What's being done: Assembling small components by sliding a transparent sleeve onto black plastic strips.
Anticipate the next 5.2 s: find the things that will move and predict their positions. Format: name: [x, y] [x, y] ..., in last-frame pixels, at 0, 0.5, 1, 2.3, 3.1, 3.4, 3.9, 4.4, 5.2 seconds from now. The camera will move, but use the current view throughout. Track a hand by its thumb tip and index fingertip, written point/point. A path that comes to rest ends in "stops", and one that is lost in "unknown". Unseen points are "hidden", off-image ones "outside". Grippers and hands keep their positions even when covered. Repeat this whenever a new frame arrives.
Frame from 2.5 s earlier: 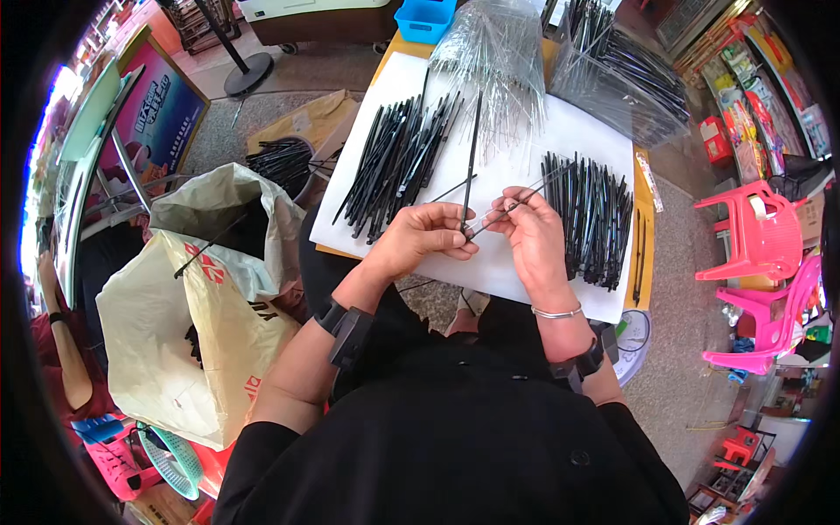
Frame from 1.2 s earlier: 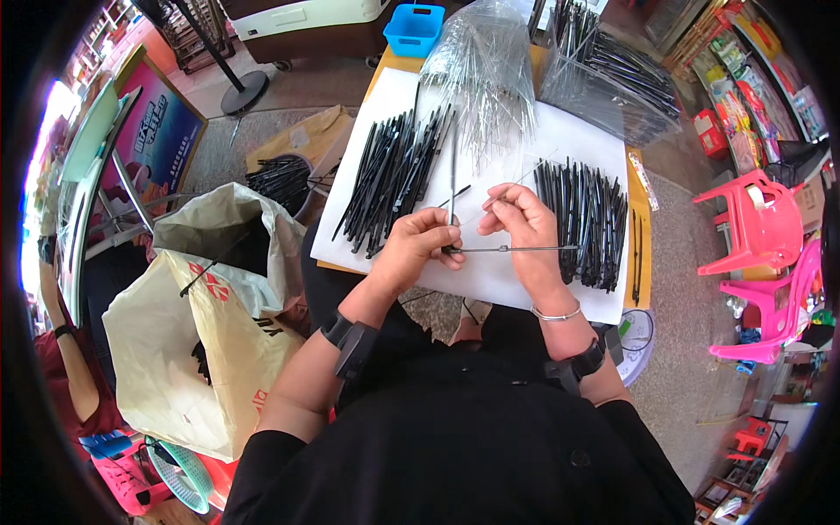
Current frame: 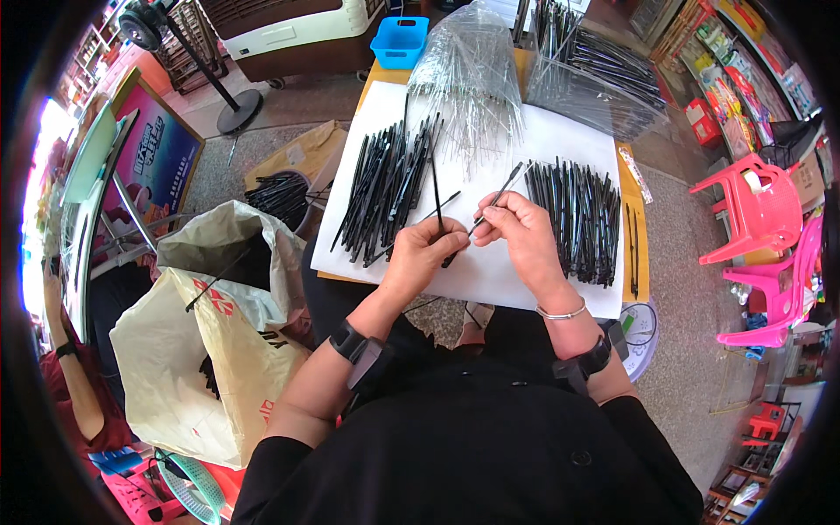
black hinged strip: hidden hidden hidden [359, 197] [421, 264] [414, 273] [419, 183] [442, 185] [460, 204]
thin clear sleeve: hidden hidden hidden hidden hidden hidden hidden [514, 226] [494, 191]
left hand: [463, 235]/[464, 236] [465, 228]/[466, 226] [459, 228]/[465, 224] [360, 222]/[352, 220] [414, 265]/[407, 245] [407, 267]/[413, 262] [422, 205]/[424, 200] [447, 207]/[445, 205] [457, 227]/[461, 210]
right hand: [491, 207]/[481, 210] [479, 210]/[474, 203] [485, 196]/[480, 186] [477, 235]/[478, 226] [433, 230]/[423, 236] [429, 236]/[421, 241] [483, 173]/[482, 156] [540, 235]/[532, 231] [518, 181]/[510, 176]

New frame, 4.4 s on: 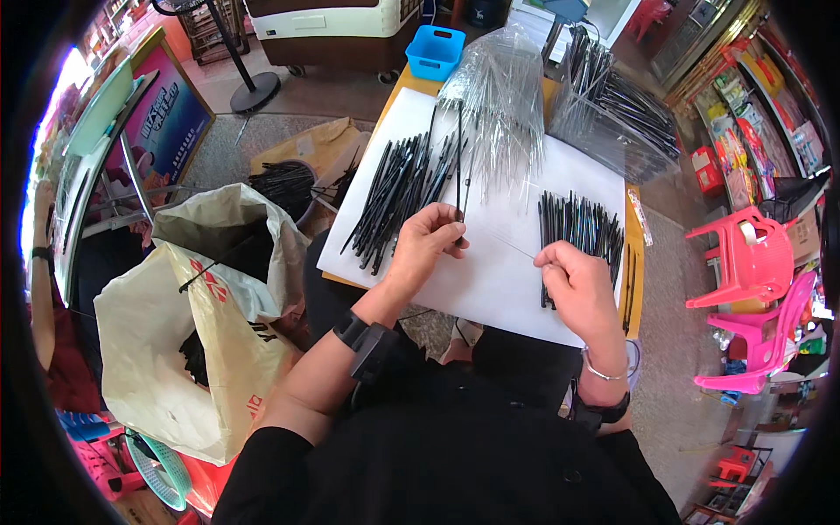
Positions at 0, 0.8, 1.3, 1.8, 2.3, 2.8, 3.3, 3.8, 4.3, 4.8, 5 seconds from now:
black hinged strip: [461, 203] [475, 225] [474, 239] [480, 245] [479, 252] [464, 246] [475, 254] [475, 252] [482, 245] [473, 244] [474, 246]
thin clear sleeve: [528, 255] [509, 217] [512, 226] [510, 232] [506, 226] [516, 223] [526, 220] [523, 226] [522, 223] [523, 214] [518, 210]
left hand: [462, 226]/[461, 223] [469, 247]/[475, 231] [470, 247]/[477, 229] [473, 254]/[482, 237] [473, 257]/[483, 242] [470, 240]/[471, 237] [483, 256]/[484, 254] [481, 254]/[482, 252] [494, 243]/[491, 240] [494, 237]/[497, 234] [494, 237]/[497, 237]
right hand: [552, 266]/[544, 262] [534, 210]/[527, 205] [531, 217]/[524, 211] [526, 215]/[519, 209] [513, 216]/[507, 214] [528, 220]/[523, 213] [514, 229]/[511, 223] [525, 228]/[513, 226] [515, 224]/[509, 228] [509, 224]/[508, 208] [507, 222]/[509, 204]

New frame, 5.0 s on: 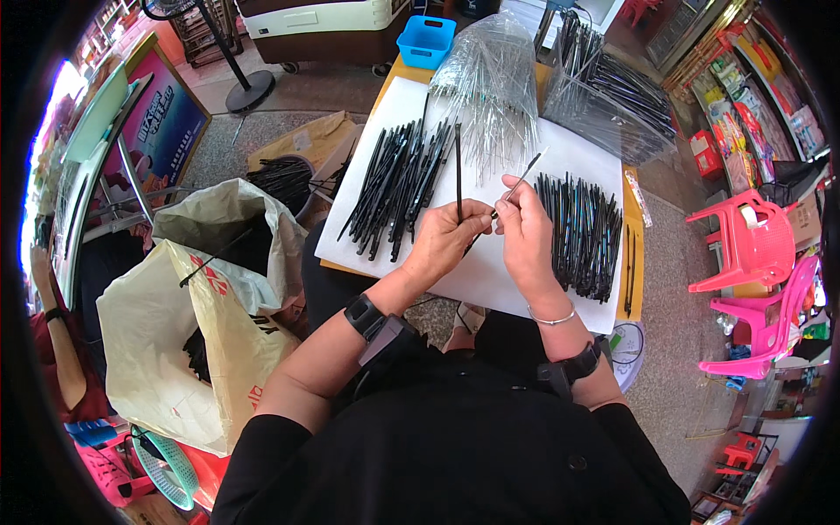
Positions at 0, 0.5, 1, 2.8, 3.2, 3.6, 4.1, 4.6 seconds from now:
black hinged strip: [470, 228] [490, 224] [596, 207] hidden hidden hidden hidden hidden
black hinged strip: hidden hidden hidden [400, 205] [439, 188] [468, 230] [463, 222] [460, 223]
thin clear sleeve: hidden hidden hidden hidden hidden hidden [521, 144] [540, 142]
left hand: [490, 219]/[493, 219] [483, 224]/[490, 219] [470, 232]/[476, 225] [382, 225]/[382, 216] [413, 223]/[420, 218] [467, 233]/[471, 234] [461, 229]/[466, 225] [459, 232]/[463, 226]
right hand: [502, 204]/[503, 186] [514, 194]/[514, 182] [583, 210]/[594, 200] [487, 235]/[486, 231] [477, 231]/[478, 226] [493, 208]/[492, 208] [533, 162]/[529, 163] [559, 156]/[559, 157]

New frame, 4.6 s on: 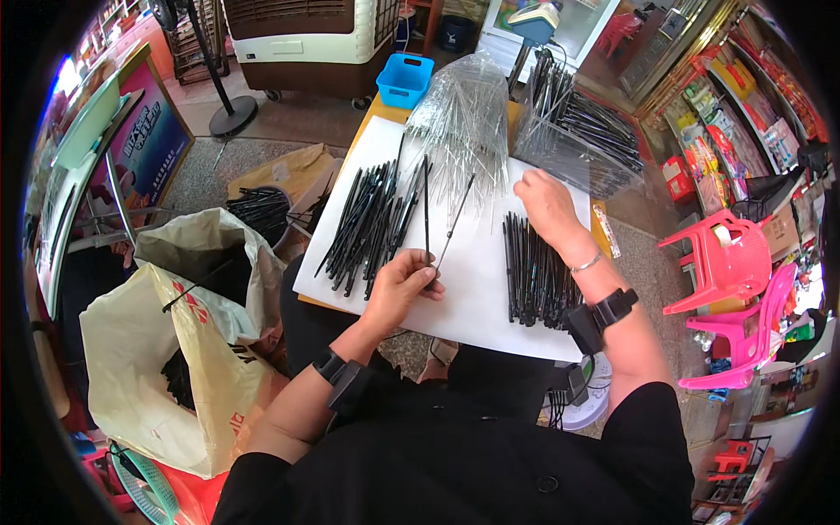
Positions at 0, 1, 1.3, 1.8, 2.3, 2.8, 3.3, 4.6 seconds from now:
black hinged strip: [432, 260] [432, 271] [433, 271] [429, 269] [429, 270] [440, 277] [440, 282] [426, 277]
thin clear sleeve: [509, 181] [498, 237] [483, 249] [496, 270] [501, 261] [491, 251] [474, 252] [489, 262]
left hand: [430, 269]/[435, 263] [430, 273]/[434, 262] [431, 275]/[435, 263] [426, 277]/[429, 265] [429, 275]/[431, 261] [435, 285]/[444, 265] [436, 289]/[444, 268] [432, 269]/[428, 269]
right hand: [527, 194]/[527, 195] [509, 230]/[504, 229] [501, 236]/[496, 235] [497, 264]/[492, 251] [511, 261]/[505, 256] [485, 250]/[484, 236] [466, 259]/[464, 249] [466, 278]/[462, 264]

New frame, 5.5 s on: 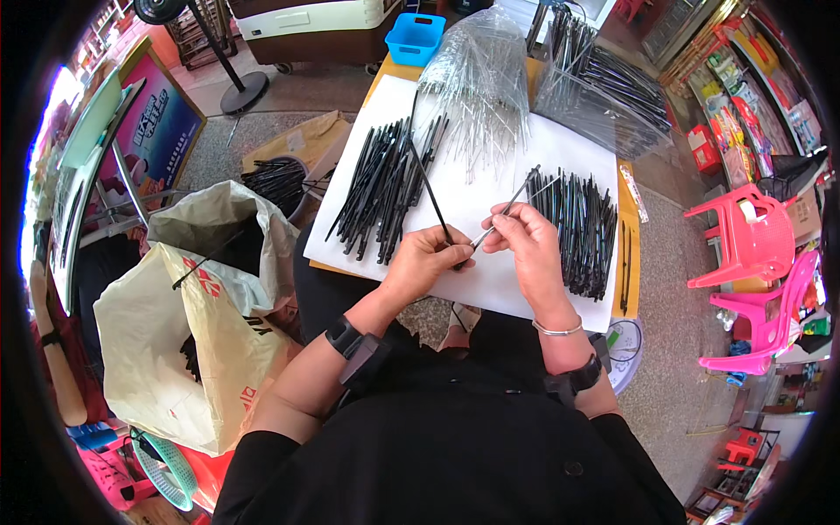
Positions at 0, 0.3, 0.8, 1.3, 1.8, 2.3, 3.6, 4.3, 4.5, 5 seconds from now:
black hinged strip: [457, 249] [462, 240] [458, 239] [460, 223] [589, 209] [583, 224] hidden hidden hidden hidden
black hinged strip: hidden hidden hidden hidden hidden hidden [474, 209] [421, 175] [443, 175] [447, 200]
thin clear sleeve: [514, 209] [512, 204] [496, 203] hidden hidden hidden hidden hidden hidden hidden
thin clear sleeve: hidden hidden hidden hidden hidden hidden hidden hidden [504, 141] [503, 172]
left hand: [468, 247]/[468, 249] [479, 241]/[477, 236] [475, 233]/[475, 231] [465, 229]/[461, 226] [484, 245]/[488, 239] [400, 201]/[397, 191] [426, 216]/[424, 206] [425, 207]/[436, 207] [441, 216]/[449, 210] [446, 221]/[451, 214]
right hand: [502, 217]/[493, 214] [497, 214]/[489, 221] [489, 212]/[487, 202] [473, 206]/[483, 188] [589, 203]/[585, 195] [582, 204]/[590, 197] [517, 201]/[512, 195] [483, 202]/[484, 189] [506, 158]/[510, 154] [505, 184]/[511, 175]

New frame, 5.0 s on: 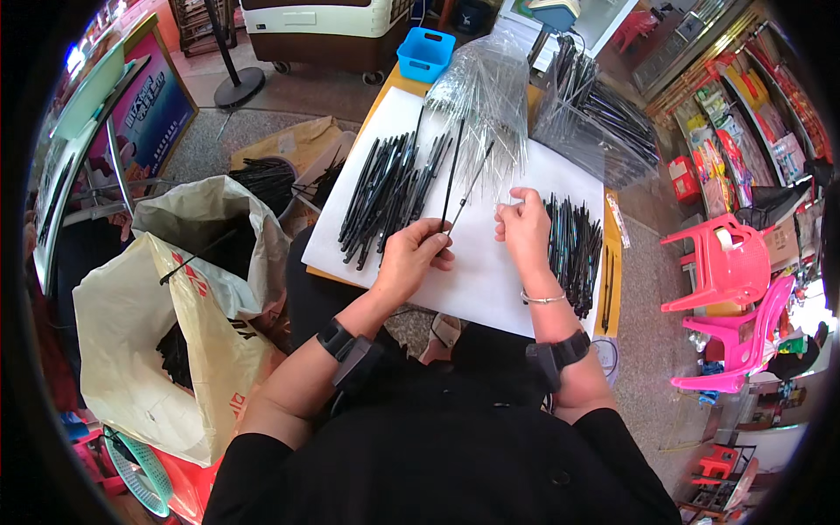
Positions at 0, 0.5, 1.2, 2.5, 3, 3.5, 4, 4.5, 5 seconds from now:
black hinged strip: [446, 217] [443, 224] [439, 226] [455, 248] [461, 259] [442, 247] [443, 267] [448, 263] [458, 250]
thin clear sleeve: [500, 194] [526, 241] [556, 230] [484, 231] [484, 237] [505, 224] [506, 237] [506, 232] [501, 219]
left hand: [444, 237]/[449, 231] [441, 236]/[449, 229] [439, 238]/[447, 233] [450, 257]/[458, 237] [453, 266]/[465, 250] [447, 238]/[446, 237] [457, 257]/[459, 256] [461, 260]/[458, 261] [474, 246]/[473, 240]
right hand: [502, 206]/[507, 197] [541, 253]/[535, 241] [585, 250]/[578, 246] [496, 224]/[491, 218] [486, 225]/[483, 226] [499, 248]/[493, 222] [492, 241]/[483, 243] [505, 236]/[493, 237] [494, 230]/[487, 232]

